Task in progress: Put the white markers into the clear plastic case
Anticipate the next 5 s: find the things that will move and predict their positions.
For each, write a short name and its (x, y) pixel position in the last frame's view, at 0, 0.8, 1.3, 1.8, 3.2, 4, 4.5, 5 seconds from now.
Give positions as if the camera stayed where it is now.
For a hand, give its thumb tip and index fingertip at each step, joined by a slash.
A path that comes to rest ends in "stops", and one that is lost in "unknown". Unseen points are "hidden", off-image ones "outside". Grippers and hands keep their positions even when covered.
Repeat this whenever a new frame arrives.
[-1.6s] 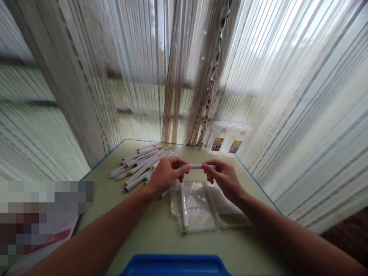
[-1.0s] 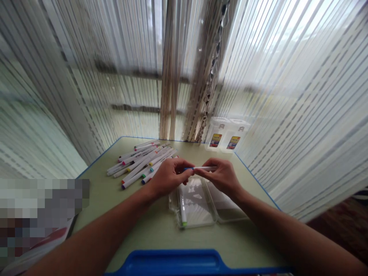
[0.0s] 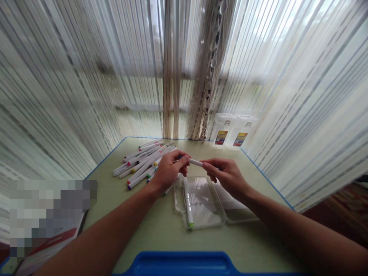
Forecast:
white marker with blue caps: (197, 163) (202, 155) (203, 158) (200, 163) (195, 161) (197, 155) (198, 155) (204, 156)
left hand: (191, 157)/(191, 160) (189, 154)/(194, 153) (193, 158)/(197, 156) (195, 163)/(192, 163) (185, 154)/(185, 156) (181, 151)/(186, 152) (183, 150)/(191, 152) (193, 157)/(199, 152)
right hand: (203, 165)/(198, 166) (213, 154)/(208, 155) (211, 155)/(210, 160) (204, 163)/(204, 163) (204, 165)/(201, 162) (213, 155)/(206, 154) (211, 153)/(209, 159) (213, 152)/(210, 159)

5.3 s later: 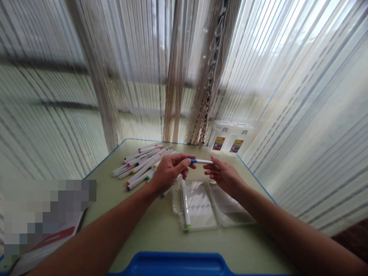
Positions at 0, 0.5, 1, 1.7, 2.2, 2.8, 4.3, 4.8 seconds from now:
white marker with blue caps: (203, 161) (199, 161) (199, 163) (199, 171) (199, 172) (198, 166) (201, 163) (200, 163)
left hand: (192, 161)/(196, 158) (186, 158)/(190, 158) (191, 163)/(189, 164) (196, 171)/(194, 173) (199, 173)/(198, 175) (185, 158)/(191, 162) (189, 161)/(197, 159) (188, 161)/(193, 161)
right hand: (210, 158)/(207, 164) (210, 156)/(209, 163) (210, 156)/(207, 164) (201, 171)/(201, 176) (198, 175)/(200, 177) (207, 165)/(199, 165) (209, 161)/(205, 162) (211, 160)/(206, 162)

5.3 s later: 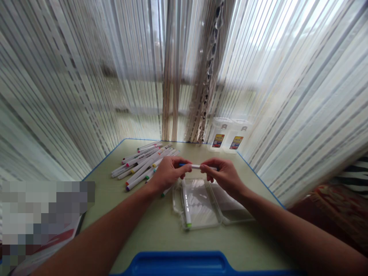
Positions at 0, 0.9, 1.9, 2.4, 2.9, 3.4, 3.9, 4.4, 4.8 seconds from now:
white marker with blue caps: (198, 166) (196, 163) (201, 156) (204, 158) (202, 158) (199, 161) (204, 169) (204, 169) (200, 165)
left hand: (194, 167)/(194, 167) (191, 163)/(190, 162) (188, 156)/(196, 154) (195, 162)/(199, 156) (189, 157)/(193, 156) (193, 162)/(191, 161) (198, 169)/(199, 173) (200, 172)/(200, 171) (193, 161)/(192, 164)
right hand: (200, 168)/(201, 169) (203, 165)/(200, 163) (214, 152)/(210, 154) (214, 153)/(212, 155) (216, 152)/(212, 156) (212, 156)/(209, 159) (199, 172)/(205, 172) (200, 170)/(204, 172) (201, 168)/(199, 167)

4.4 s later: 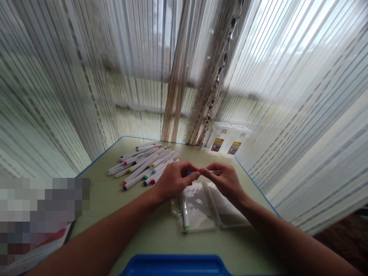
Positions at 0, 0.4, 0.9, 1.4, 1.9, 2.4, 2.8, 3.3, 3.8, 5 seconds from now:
white marker with blue caps: (204, 172) (200, 168) (196, 165) (194, 162) (202, 160) (203, 161) (201, 161) (199, 169) (200, 171) (202, 158)
left hand: (201, 175)/(200, 174) (193, 164)/(192, 166) (186, 157)/(185, 160) (181, 154)/(185, 158) (191, 158)/(197, 155) (193, 159)/(197, 157) (191, 160)/(192, 159) (196, 168)/(192, 168) (198, 173)/(194, 173) (189, 157)/(195, 155)
right hand: (200, 173)/(204, 175) (201, 171)/(199, 169) (207, 169)/(199, 164) (210, 165)/(201, 161) (213, 157)/(209, 159) (213, 158)/(209, 159) (213, 157)/(209, 160) (203, 169)/(202, 171) (199, 174)/(203, 175) (215, 157)/(209, 159)

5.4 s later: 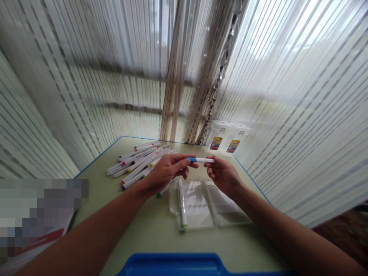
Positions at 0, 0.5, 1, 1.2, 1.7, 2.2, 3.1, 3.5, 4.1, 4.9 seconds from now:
white marker with blue caps: (203, 160) (199, 161) (198, 170) (198, 173) (192, 166) (190, 163) (191, 161) (190, 160) (194, 161) (190, 159)
left hand: (192, 162)/(197, 158) (190, 162)/(190, 162) (197, 172)/(192, 172) (199, 174)/(196, 174) (187, 160)/(185, 162) (178, 153)/(180, 157) (176, 155)/(180, 156) (180, 155)/(182, 154) (190, 162)/(190, 160) (186, 153)/(188, 152)
right hand: (213, 156)/(209, 159) (211, 158)/(204, 161) (199, 172)/(200, 172) (196, 175)/(201, 176) (200, 170)/(194, 167) (204, 167)/(195, 163) (205, 164)/(200, 161) (204, 164)/(202, 163) (208, 160)/(209, 161) (199, 168)/(197, 166)

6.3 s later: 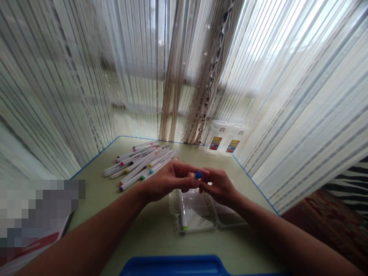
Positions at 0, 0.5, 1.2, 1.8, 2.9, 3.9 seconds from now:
white marker with blue caps: (197, 178) (197, 180) (197, 182) (197, 182) (190, 160) (199, 177)
left hand: (198, 185)/(206, 176) (198, 189)/(207, 179) (198, 191)/(207, 180) (198, 192)/(208, 182) (184, 150)/(184, 150) (196, 179)/(199, 176)
right hand: (193, 184)/(192, 180) (193, 183)/(192, 180) (193, 183)/(192, 180) (194, 183)/(192, 180) (199, 170)/(198, 171) (201, 183)/(198, 174)

